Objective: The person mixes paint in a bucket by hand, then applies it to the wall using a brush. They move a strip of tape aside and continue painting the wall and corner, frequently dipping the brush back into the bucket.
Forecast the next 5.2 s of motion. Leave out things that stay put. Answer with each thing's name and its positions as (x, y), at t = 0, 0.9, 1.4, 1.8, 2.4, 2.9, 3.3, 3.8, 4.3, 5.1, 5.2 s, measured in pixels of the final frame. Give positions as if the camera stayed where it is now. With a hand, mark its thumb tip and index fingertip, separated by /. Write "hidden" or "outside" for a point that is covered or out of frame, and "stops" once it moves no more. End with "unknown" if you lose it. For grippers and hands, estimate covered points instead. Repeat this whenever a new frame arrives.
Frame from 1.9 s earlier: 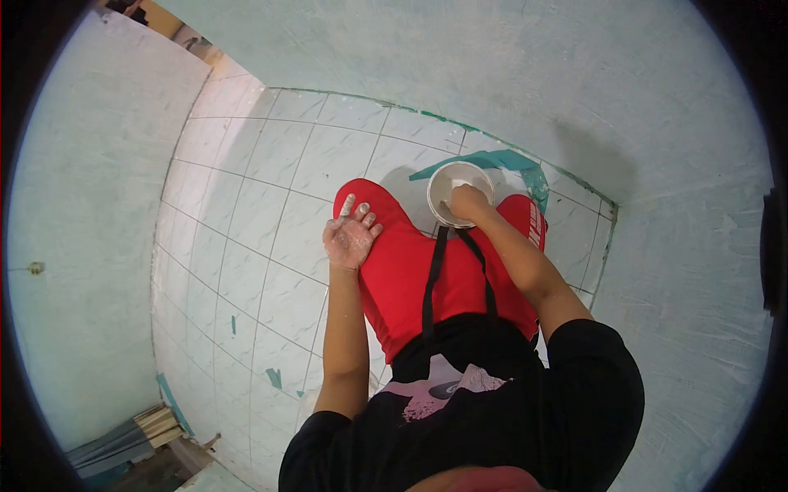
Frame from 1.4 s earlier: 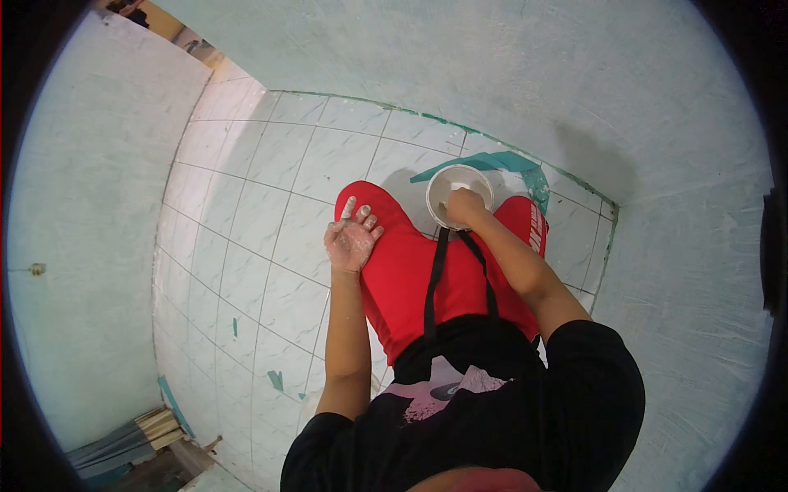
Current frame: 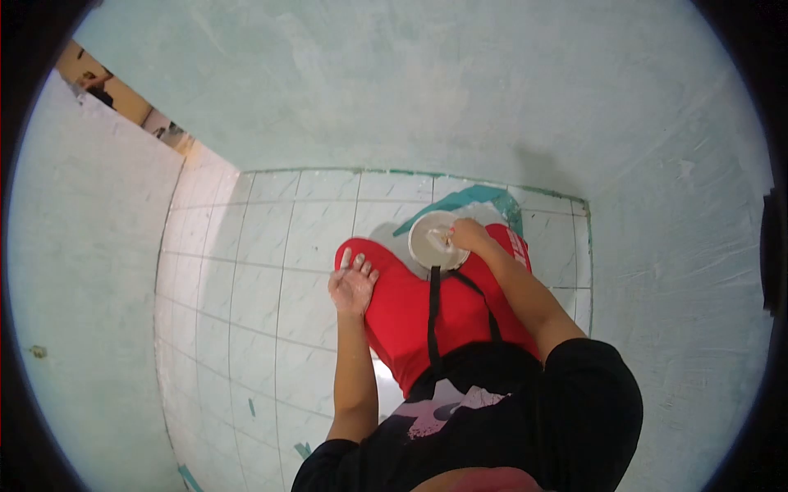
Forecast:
wide paintbrush with wooden handle: (442, 239) (482, 260) hidden hidden hidden (512, 241) (507, 249) (515, 261) (518, 253) (525, 257) (530, 254)
left hand: (340, 271)/(350, 249) (439, 208)/(443, 212) (494, 189)/(494, 193) (501, 177)/(501, 179) (484, 213)/(484, 213) (476, 223)/(477, 224) (476, 220)/(475, 222) (486, 220)/(483, 219) (492, 214)/(488, 214) (488, 210)/(484, 210) (485, 207)/(481, 206)
right hand: (451, 236)/(457, 235) (486, 265)/(482, 259) (515, 252)/(520, 251) (514, 263)/(520, 256) (515, 251)/(519, 243) (513, 245)/(515, 238) (512, 244)/(514, 237) (519, 256)/(520, 255) (524, 250)/(533, 255) (543, 257)/(548, 256) (551, 254)/(556, 255)

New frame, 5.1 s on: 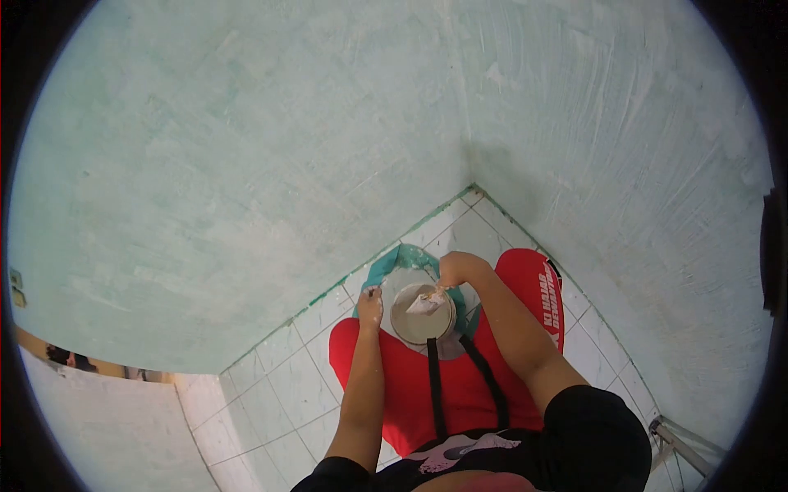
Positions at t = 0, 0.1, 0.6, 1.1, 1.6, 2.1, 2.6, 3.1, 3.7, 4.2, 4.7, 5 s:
wide paintbrush with wooden handle: (430, 300) (430, 295) (443, 112) outside outside outside outside (414, 229) (421, 242) (420, 245) (416, 245) (421, 241)
left hand: (376, 288)/(376, 289) (373, 287)/(373, 286) (369, 283)/(377, 285) (370, 282)/(382, 283) (370, 285)/(382, 286) (368, 286)/(381, 288) (366, 288)/(379, 291) (384, 297)/(388, 293) (352, 270)/(351, 259) (313, 235)/(311, 220) (391, 278)/(396, 267) (409, 295)/(408, 289)
right hand: (443, 288)/(451, 279) (448, 279)/(456, 273) (493, 131)/(490, 139) outside outside outside outside (450, 238)/(446, 233) (450, 247)/(449, 244) (451, 248)/(447, 242) (452, 251)/(453, 256) (456, 257)/(449, 252)

